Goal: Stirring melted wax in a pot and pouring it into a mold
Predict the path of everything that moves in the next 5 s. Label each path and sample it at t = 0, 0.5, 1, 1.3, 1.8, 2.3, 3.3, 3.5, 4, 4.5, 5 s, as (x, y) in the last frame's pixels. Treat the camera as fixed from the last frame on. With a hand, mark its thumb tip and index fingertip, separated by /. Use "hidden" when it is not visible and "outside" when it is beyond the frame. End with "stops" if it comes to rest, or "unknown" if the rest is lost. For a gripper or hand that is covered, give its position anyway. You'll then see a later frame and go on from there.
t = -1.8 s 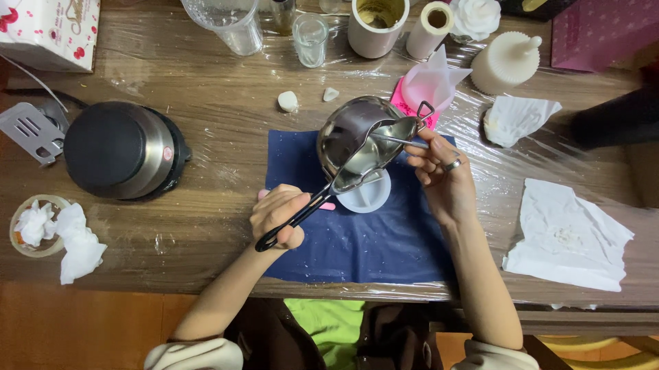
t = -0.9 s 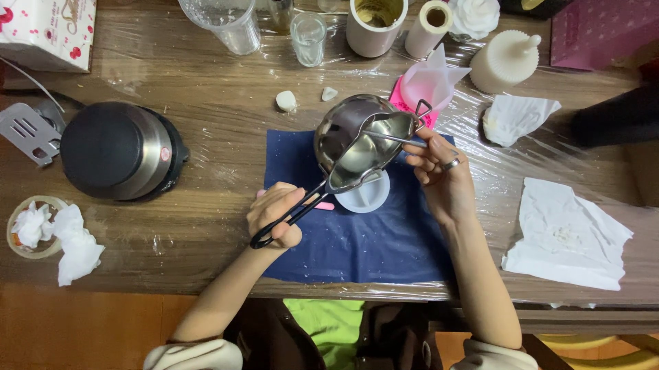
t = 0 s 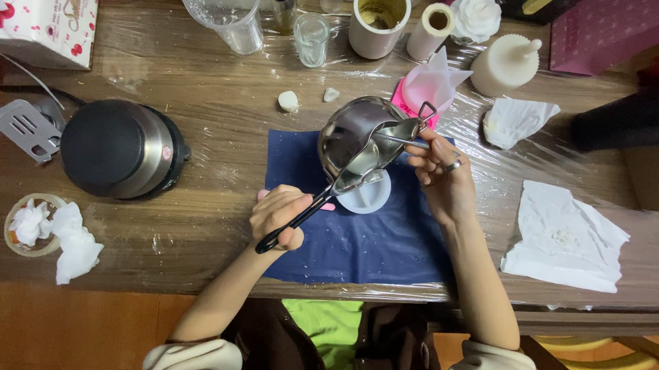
steel melting pot with black handle: (361, 142) (362, 142) (364, 143) (364, 142) (360, 141) (354, 137) (345, 138) (347, 144) (349, 157) (347, 161) (350, 166)
long thin metal stirring spoon: (407, 142) (408, 142) (409, 143) (410, 143) (400, 141) (386, 144) (376, 152) (378, 157) (386, 160) (386, 166) (388, 169)
left hand: (288, 242)/(313, 200) (288, 244)/(315, 203) (290, 245)/(314, 205) (290, 246)/(316, 206) (281, 233)/(308, 193) (243, 214)/(283, 171) (228, 224)/(277, 177) (232, 231)/(281, 182) (252, 254)/(294, 210) (257, 264)/(298, 220) (269, 275)/(303, 232)
right hand: (437, 142)/(420, 131) (438, 142)/(421, 130) (439, 142)/(422, 130) (439, 142)/(422, 130) (435, 142)/(419, 129) (432, 145)/(414, 130) (422, 150)/(403, 132) (423, 153)/(403, 139) (426, 156)/(407, 148) (422, 158)/(404, 151) (422, 160)/(401, 155)

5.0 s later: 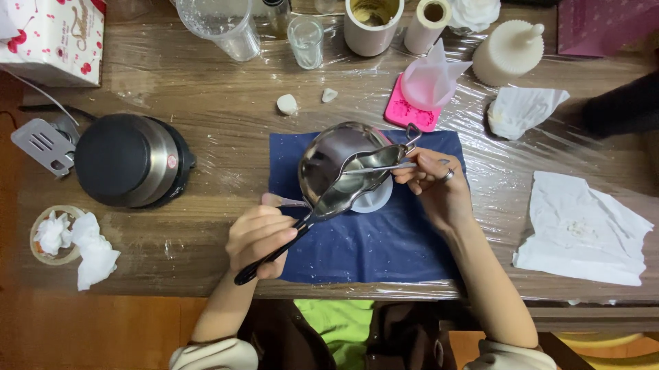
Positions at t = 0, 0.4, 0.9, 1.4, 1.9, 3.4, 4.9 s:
long thin metal stirring spoon: (388, 168) (390, 169) (392, 169) (394, 169) (396, 168) (402, 167) (405, 167)
left hand: (268, 277)/(302, 234) (276, 284)/(304, 240) (274, 281)/(304, 239) (274, 277)/(303, 242) (274, 278)/(308, 240) stops

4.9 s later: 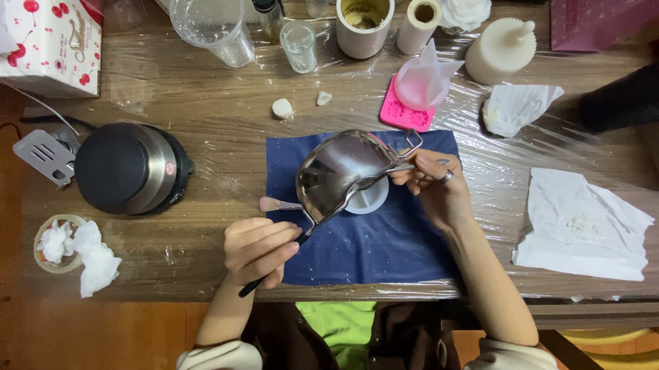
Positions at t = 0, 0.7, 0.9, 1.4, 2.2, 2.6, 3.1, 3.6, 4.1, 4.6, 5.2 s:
left hand: (272, 286)/(306, 247) (275, 285)/(309, 246) (278, 283)/(305, 249) (274, 287)/(306, 246) (276, 289)/(307, 249) (277, 288)/(308, 249) (280, 293)/(311, 252) (285, 297)/(314, 254) (285, 299)/(312, 257) (287, 300)/(320, 255) (284, 300)/(318, 255)

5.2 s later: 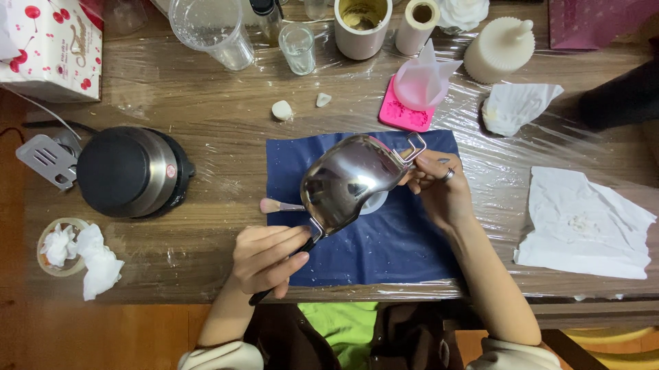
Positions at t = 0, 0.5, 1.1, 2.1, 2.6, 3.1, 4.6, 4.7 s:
steel melting pot with black handle: (347, 179) (347, 178) (342, 170) (339, 167) (337, 164) (333, 161) (335, 166) (336, 167)
long thin metal stirring spoon: (411, 166) (411, 166) (384, 169) (410, 168) (521, 180) hidden (439, 171) (439, 171)
small crumpled white tissue: (516, 107) (516, 107) (516, 107) (516, 107) (516, 107) (516, 107) (352, 159) (328, 163)
left hand: (285, 301)/(317, 256) (284, 297)/(310, 255) (245, 261)/(277, 227) (237, 242)/(280, 210) (234, 239)/(278, 210) (230, 241)/(270, 212) (245, 249)/(283, 223) (246, 249)/(285, 222)
right hand: (420, 159)/(401, 156) (421, 158)/(401, 156) (429, 154)/(409, 154) (463, 159)/(445, 162) (549, 193)/(537, 181) (485, 178)/(479, 169) (372, 190)/(358, 193) (347, 194)/(339, 196)

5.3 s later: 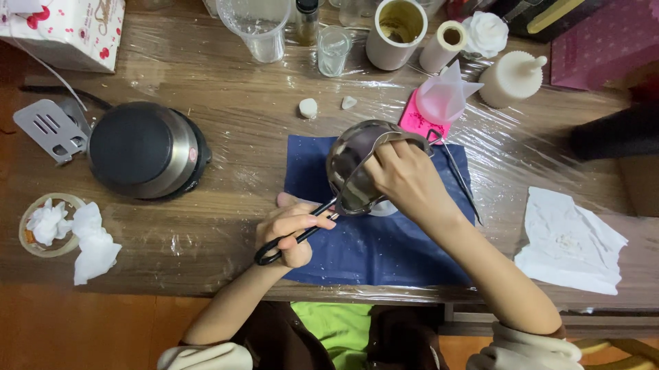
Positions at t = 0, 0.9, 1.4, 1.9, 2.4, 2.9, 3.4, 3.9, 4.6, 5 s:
steel melting pot with black handle: (369, 166) (367, 167) (366, 168) (365, 168) (360, 168) (364, 172) (368, 172) (367, 174) (354, 171) (363, 173)
small crumpled white tissue: hidden hidden (359, 184) (348, 193) (386, 218) (397, 212) (400, 197) (418, 196) (546, 133) (517, 136)
left hand: (280, 249)/(315, 226) (283, 250)/(316, 226) (284, 250)/(317, 227) (282, 253)/(314, 228) (251, 252)/(293, 228) (254, 250)/(295, 228) (260, 251)/(290, 224) (254, 246)/(284, 225) (232, 228)/(262, 206) (276, 270)/(303, 246)
right hand: (377, 153)/(375, 157) (393, 186)/(373, 177) (387, 187)/(369, 186) (354, 195)/(357, 193) (407, 230)/(393, 217) (410, 215)/(407, 189) (467, 250)/(389, 190) (442, 210)/(421, 203) (539, 133)/(553, 132) (514, 144)/(524, 131)

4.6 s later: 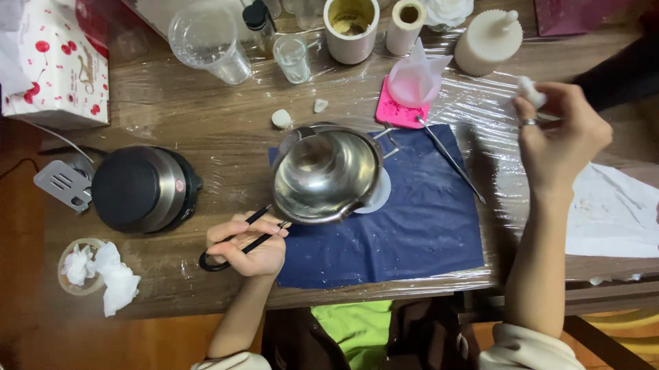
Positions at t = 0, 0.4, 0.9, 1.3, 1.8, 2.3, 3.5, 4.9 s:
steel melting pot with black handle: (326, 174) (331, 175) (348, 177) (357, 183) (361, 185) (366, 185) (364, 184) (319, 152)
small crumpled white tissue: (530, 94) (503, 102) (510, 103) stops
left hand: (213, 250)/(240, 224) (255, 284)/(280, 257) (300, 298)/(315, 266) (308, 313)/(326, 272) (316, 315)/(333, 276) (321, 311)/(337, 273) (327, 311)/(339, 271) (232, 186)/(250, 178)
right hand: (521, 95)/(536, 91) (501, 111)/(508, 95) (458, 135)/(476, 136) (443, 151)/(458, 150) (444, 154)/(459, 152) (444, 153)/(458, 152) (445, 153)/(458, 152) (428, 151)/(443, 154)

